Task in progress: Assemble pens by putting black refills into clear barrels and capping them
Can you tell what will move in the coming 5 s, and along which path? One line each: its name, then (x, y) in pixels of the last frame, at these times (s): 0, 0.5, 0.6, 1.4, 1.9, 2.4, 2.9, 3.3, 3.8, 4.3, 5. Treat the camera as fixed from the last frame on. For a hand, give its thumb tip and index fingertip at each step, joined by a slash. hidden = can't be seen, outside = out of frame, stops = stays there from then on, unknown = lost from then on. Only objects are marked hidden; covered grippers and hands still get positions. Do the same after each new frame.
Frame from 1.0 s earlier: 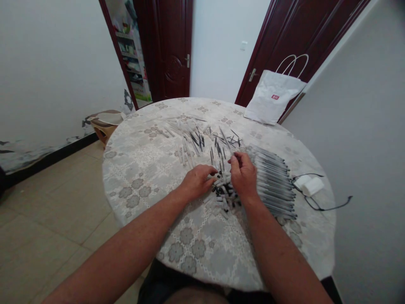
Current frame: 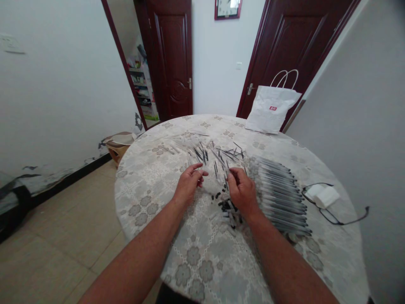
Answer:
clear pen with black tip: (227, 171) (209, 174) (210, 172) (210, 174) (208, 174) (205, 174) (203, 176) (210, 177) (257, 170) (276, 166) hidden
translucent pen cap: (204, 173) (196, 169) (195, 167) (193, 167) (194, 168) (194, 168) (195, 169) (205, 171) hidden hidden hidden
left hand: (203, 171)/(203, 166) (194, 167)/(192, 167) (196, 168)/(194, 166) (191, 166)/(192, 165) (194, 166)/(194, 162) (192, 164)/(192, 163) (194, 165)/(196, 164) (204, 168)/(205, 165) (200, 167)/(199, 166) (193, 172)/(192, 166) (193, 180)/(193, 176)
right hand: (231, 175)/(229, 171) (221, 183)/(218, 181) (223, 182)/(220, 178) (224, 182)/(221, 181) (222, 183)/(219, 181) (216, 186)/(212, 182) (215, 185)/(217, 187) (214, 186)/(212, 186) (259, 173)/(256, 171) (281, 172)/(277, 170) (225, 188)/(224, 187)

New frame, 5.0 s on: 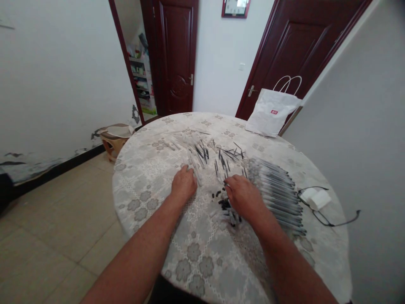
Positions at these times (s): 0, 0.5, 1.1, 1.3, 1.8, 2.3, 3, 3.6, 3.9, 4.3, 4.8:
clear pen barrel: hidden hidden hidden hidden hidden (202, 174) (193, 163) (195, 166) (204, 170) (205, 174) (197, 167)
black pen refill: hidden hidden (225, 174) (225, 175) (225, 175) (225, 178) (211, 172) (209, 171) (212, 174) hidden hidden
left hand: (194, 178)/(194, 173) (201, 182)/(204, 180) (200, 181)/(198, 178) (197, 181)/(196, 178) (191, 183)/(191, 180) (206, 176)/(206, 175) (194, 162)/(191, 163) (199, 163)/(197, 166) (208, 170)/(205, 171) (210, 173)/(208, 174) (202, 167)/(200, 169)
right hand: (227, 187)/(225, 186) (212, 187)/(207, 181) (229, 178)/(230, 178) (229, 180)/(231, 180) (228, 180)/(232, 181) (230, 182)/(234, 183) (221, 180)/(219, 180) (220, 178)/(218, 179) (222, 174)/(218, 175) (218, 176)/(219, 178) (217, 195)/(212, 193)

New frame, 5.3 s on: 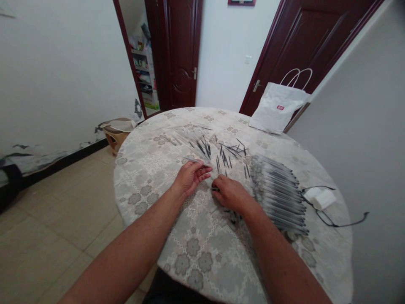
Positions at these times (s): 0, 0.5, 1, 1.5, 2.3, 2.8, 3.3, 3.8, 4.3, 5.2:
clear pen barrel: (200, 164) (201, 164) (202, 163) (203, 164) (204, 165) (204, 166) (205, 165) (204, 165) (207, 166) (232, 167)
black pen tip: (214, 188) (217, 173) (216, 170) (217, 171) (218, 170) (218, 172) (218, 171) (218, 171) (218, 172) hidden
left hand: (204, 163)/(202, 164) (206, 164)/(203, 164) (209, 166)/(206, 165) (211, 167)/(208, 165) (211, 166)/(208, 166) (211, 167)/(208, 167) (212, 168)/(209, 168) (212, 167)/(208, 167) (212, 168)/(209, 168) (212, 215)/(218, 204)
right hand: (214, 191)/(214, 188) (220, 173)/(218, 173) (218, 171)/(218, 170) (218, 172)/(219, 170) (219, 172)/(221, 171) (221, 171)/(220, 173) (222, 171)/(219, 176) (222, 171)/(220, 175) (222, 170)/(218, 179) (233, 167)/(230, 166)

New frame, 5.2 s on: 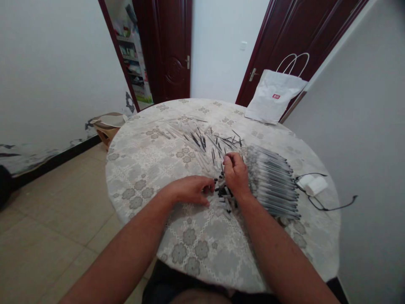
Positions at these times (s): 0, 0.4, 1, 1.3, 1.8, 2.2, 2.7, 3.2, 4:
clear pen barrel: (227, 159) (224, 157) (219, 157) (210, 154) (207, 157) (202, 157) (199, 156) (207, 159) (270, 159)
translucent pen cap: hidden hidden (196, 156) (189, 150) (191, 153) (190, 151) (190, 150) (201, 154) hidden
left hand: (207, 206)/(213, 195) (208, 206)/(214, 198) (200, 157)/(199, 155) (190, 150)/(191, 147) (191, 153)/(193, 150) (188, 149)/(187, 147) (188, 147)/(189, 146) (200, 152)/(200, 151) (207, 161)/(205, 162)
right hand: (227, 158)/(225, 158) (226, 159)/(223, 158) (225, 160)/(223, 159) (226, 160)/(224, 159) (222, 162)/(221, 161) (213, 167)/(211, 164) (210, 165)/(207, 164) (211, 164)/(209, 166) (275, 166)/(270, 164)

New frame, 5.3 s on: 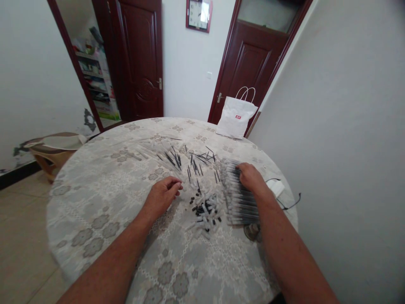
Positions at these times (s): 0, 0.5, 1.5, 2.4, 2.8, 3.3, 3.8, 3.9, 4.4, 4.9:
clear pen barrel: hidden hidden hidden (164, 180) (165, 180) (167, 181) (179, 189) (180, 187) (177, 183) (169, 179)
black pen refill: hidden (187, 176) (187, 176) (188, 174) (190, 175) (187, 181) (183, 184) (184, 181) (195, 180) (197, 178)
left hand: (182, 184)/(182, 186) (172, 185)/(174, 183) (175, 188)/(178, 189) (167, 174)/(168, 180) (167, 174)/(168, 180) (171, 176)/(171, 182) (183, 185)/(186, 189) (182, 184)/(185, 190) (179, 180)/(181, 183) (169, 174)/(171, 176)
right hand: (243, 173)/(236, 168) (219, 181)/(215, 177) (192, 192)/(191, 192) (192, 181)/(193, 181) (193, 181)/(195, 180) (194, 186)/(197, 186) (186, 196)/(189, 202) (189, 193)/(189, 197) (208, 176)/(206, 178) (215, 174)/(212, 175)

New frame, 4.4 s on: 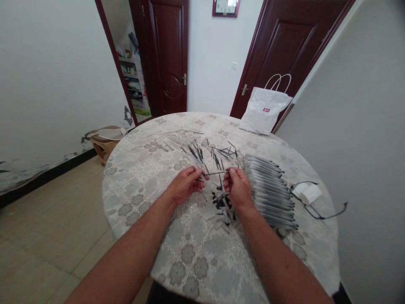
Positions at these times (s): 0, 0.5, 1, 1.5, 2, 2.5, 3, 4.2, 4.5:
clear pen barrel: (200, 174) (192, 169) (192, 167) (202, 176) (192, 167) (193, 170) (196, 171) (197, 172) (200, 173)
black pen tip: hidden hidden hidden hidden (218, 187) (218, 178) (213, 175) (213, 177) (216, 178)
left hand: (202, 171)/(203, 175) (193, 164)/(194, 167) (191, 163)/(193, 165) (202, 173)/(205, 174) (193, 166)/(196, 170) (198, 170)/(198, 171) (200, 173)/(200, 170) (203, 174)/(205, 173) (205, 175)/(206, 174)
right hand: (230, 170)/(228, 172) (238, 168)/(235, 170) (233, 170)/(229, 169) (215, 183)/(213, 179) (220, 188)/(219, 189) (218, 181)/(217, 180) (215, 177)/(214, 175) (216, 177)/(214, 182) (220, 176)/(216, 183)

